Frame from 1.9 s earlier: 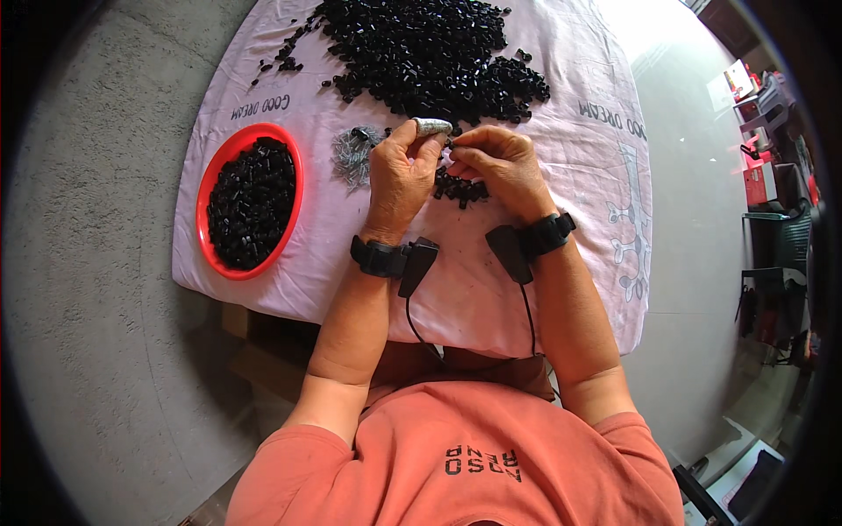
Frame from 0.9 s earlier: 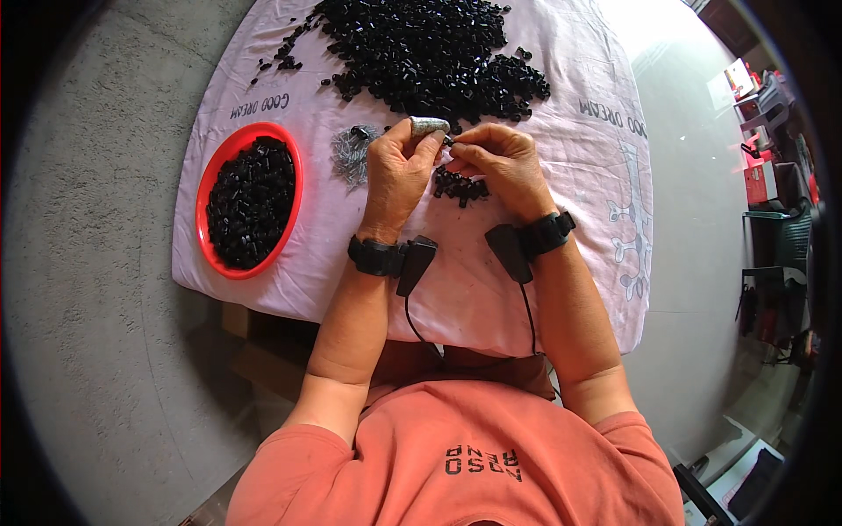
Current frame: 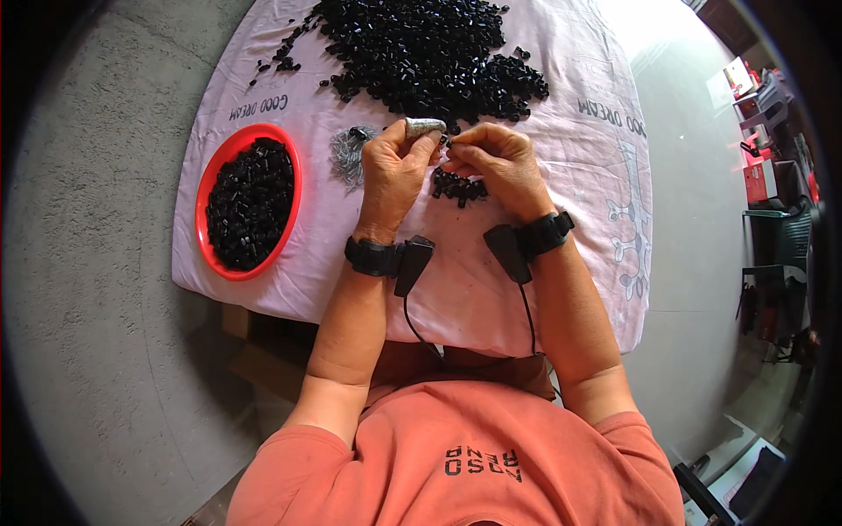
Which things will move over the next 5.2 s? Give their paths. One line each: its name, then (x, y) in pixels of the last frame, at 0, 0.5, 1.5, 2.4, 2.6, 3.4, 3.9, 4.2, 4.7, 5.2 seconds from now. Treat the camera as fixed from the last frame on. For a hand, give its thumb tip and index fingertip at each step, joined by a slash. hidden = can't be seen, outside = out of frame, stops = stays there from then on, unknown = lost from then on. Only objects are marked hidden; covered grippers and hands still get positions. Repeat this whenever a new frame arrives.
left hand: (437, 135)/(441, 130) (436, 136)/(440, 130) (441, 140)/(445, 131) (445, 158)/(456, 126) (447, 157)/(453, 128) (452, 162)/(458, 136) (456, 154)/(455, 135) (457, 152)/(457, 133) (446, 141)/(446, 123) (412, 132)/(408, 114)
right hand: (456, 145)/(452, 145) (457, 145)/(452, 145) (458, 145)/(455, 142) (457, 144)/(459, 137) (459, 143)/(458, 137) (457, 145)/(464, 137) (460, 138)/(461, 128) (451, 146)/(446, 124) (467, 130)/(461, 119) (478, 132)/(475, 125)

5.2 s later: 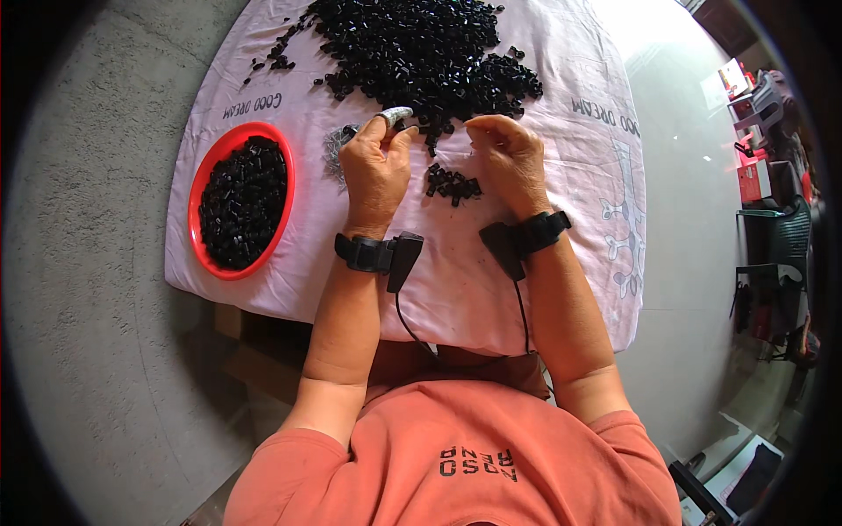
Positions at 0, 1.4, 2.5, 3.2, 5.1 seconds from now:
left hand: (408, 131)/(404, 112) (386, 149)/(380, 142) (431, 140)/(433, 133) (438, 139)/(436, 134) (409, 146)/(400, 131)
right hand: (474, 131)/(470, 123) (450, 149)/(451, 144) (456, 144)/(446, 140) (454, 144)/(447, 141) (455, 144)/(450, 146)

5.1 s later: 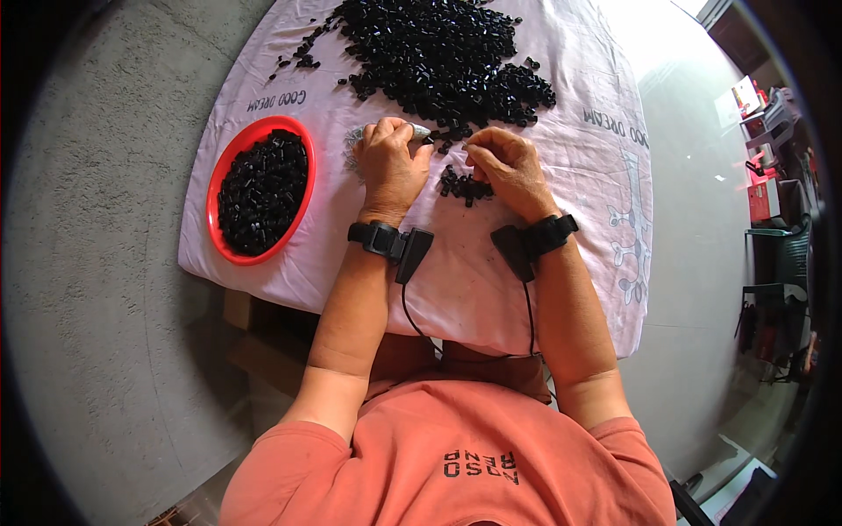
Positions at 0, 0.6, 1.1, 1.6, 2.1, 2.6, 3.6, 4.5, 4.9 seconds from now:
small black plastic buckle: (428, 141) (463, 145) (457, 143) (449, 139) (457, 142) stops
left hand: (425, 148)/(416, 134) (456, 152)/(461, 142) (450, 146)/(458, 134) (440, 136)/(452, 129) (448, 140)/(452, 134) stops
right hand: (469, 148)/(464, 150) (469, 148)/(465, 149) (467, 149)/(463, 148) (466, 152)/(462, 153) (466, 152)/(462, 152) (467, 148)/(463, 147) (472, 144)/(465, 137) stops

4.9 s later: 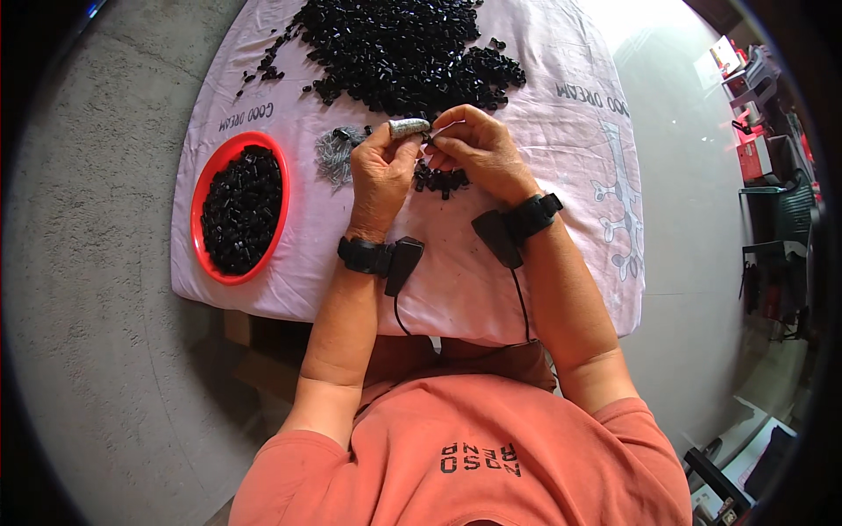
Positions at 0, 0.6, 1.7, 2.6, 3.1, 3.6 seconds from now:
left hand: (418, 137)/(422, 127) (412, 136)/(416, 126) (417, 136)/(419, 125) (422, 139)/(422, 128) (427, 148)/(418, 126) (429, 153)/(422, 129)

